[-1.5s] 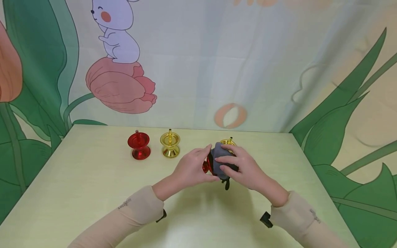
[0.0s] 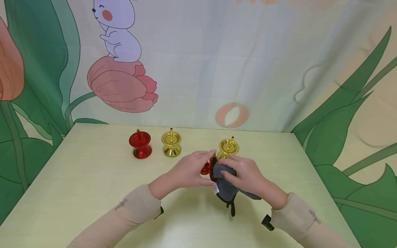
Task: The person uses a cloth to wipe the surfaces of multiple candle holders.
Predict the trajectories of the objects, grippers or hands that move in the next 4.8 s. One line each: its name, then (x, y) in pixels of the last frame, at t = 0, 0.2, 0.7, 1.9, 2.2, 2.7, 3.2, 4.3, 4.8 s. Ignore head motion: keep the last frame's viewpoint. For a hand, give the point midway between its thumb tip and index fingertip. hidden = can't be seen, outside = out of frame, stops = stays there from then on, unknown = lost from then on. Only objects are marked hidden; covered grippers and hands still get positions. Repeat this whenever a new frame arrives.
dark gray cloth: (230, 184) (229, 184) (229, 185) (223, 183) (222, 183) (221, 184) (222, 187) (228, 181) (227, 182)
left hand: (215, 165) (215, 164) (214, 166) (209, 164) (208, 164) (208, 166) (208, 168) (203, 165) (205, 164)
right hand: (218, 165) (217, 163) (218, 165) (212, 162) (211, 163) (210, 164) (210, 168) (220, 154) (220, 157)

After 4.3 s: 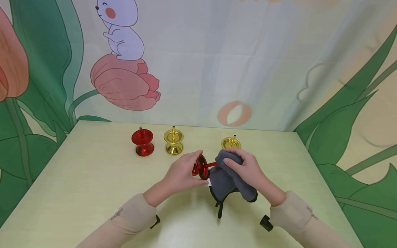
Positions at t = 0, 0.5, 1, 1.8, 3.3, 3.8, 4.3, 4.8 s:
red candle holder: (202, 167) (203, 167) (203, 168) (206, 175) (206, 183) (208, 172) (207, 178) (209, 169)
dark gray cloth: (230, 179) (228, 180) (224, 186) (227, 187) (230, 189) (229, 187) (231, 189) (229, 183)
left hand: (205, 164) (207, 162) (208, 163) (211, 170) (211, 164) (213, 165) (214, 168) (213, 163)
right hand: (222, 152) (222, 155) (215, 159) (215, 162) (217, 165) (219, 159) (218, 162) (221, 156)

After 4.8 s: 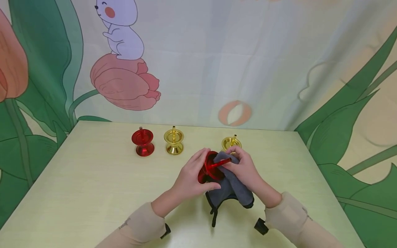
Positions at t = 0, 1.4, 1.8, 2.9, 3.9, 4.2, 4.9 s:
red candle holder: (209, 169) (208, 177) (210, 169) (207, 183) (198, 163) stops
dark gray cloth: (230, 183) (233, 187) (232, 182) (227, 180) (221, 170) (219, 176) (217, 179)
left hand: (214, 163) (213, 168) (210, 161) (213, 172) (199, 153) stops
right hand: (222, 156) (219, 160) (221, 156) (215, 161) (223, 158) (220, 162) (216, 162)

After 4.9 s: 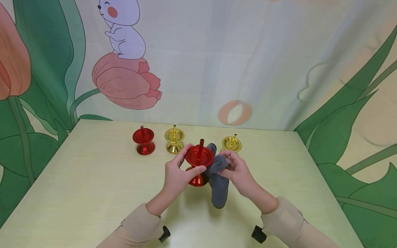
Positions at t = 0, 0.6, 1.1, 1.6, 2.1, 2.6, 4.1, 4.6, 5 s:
red candle holder: (199, 163) (205, 167) (207, 167) (209, 170) (210, 166) (210, 172) (210, 166) (212, 172) (212, 165)
dark gray cloth: (218, 177) (223, 176) (223, 176) (226, 176) (227, 172) stops
left hand: (199, 152) (202, 153) (200, 150) (203, 154) (201, 153) (207, 159) (205, 157) (207, 160) (203, 154)
right hand: (216, 160) (221, 159) (222, 159) (224, 160) (224, 158) (224, 160) (224, 158) stops

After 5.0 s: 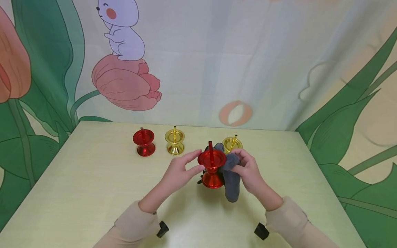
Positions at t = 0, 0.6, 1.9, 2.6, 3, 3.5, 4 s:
red candle holder: (212, 167) (211, 167) (210, 167) (211, 173) (212, 171) (205, 156) (201, 143)
dark gray cloth: (230, 174) (230, 173) (229, 171) (229, 173) (232, 174) (239, 178) (237, 184)
left hand: (203, 155) (207, 156) (210, 160) (211, 166) (212, 165) (205, 149) (201, 136)
right hand: (225, 158) (226, 158) (222, 162) (223, 162) (229, 160) (238, 158) (236, 162)

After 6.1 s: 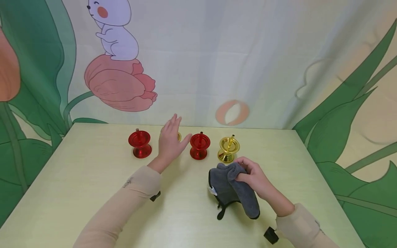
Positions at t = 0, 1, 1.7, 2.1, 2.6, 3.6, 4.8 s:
dark gray cloth: (233, 188) (232, 188) (232, 188) (231, 186) (229, 175) (218, 166) (217, 175)
gold candle holder: (177, 138) (171, 142) (173, 144) (174, 148) (180, 158) (198, 177) (198, 175)
left hand: (187, 126) (174, 136) (175, 137) (176, 140) (184, 149) (202, 166) (204, 166)
right hand: (230, 167) (229, 167) (230, 166) (230, 164) (232, 157) (219, 153) (216, 157)

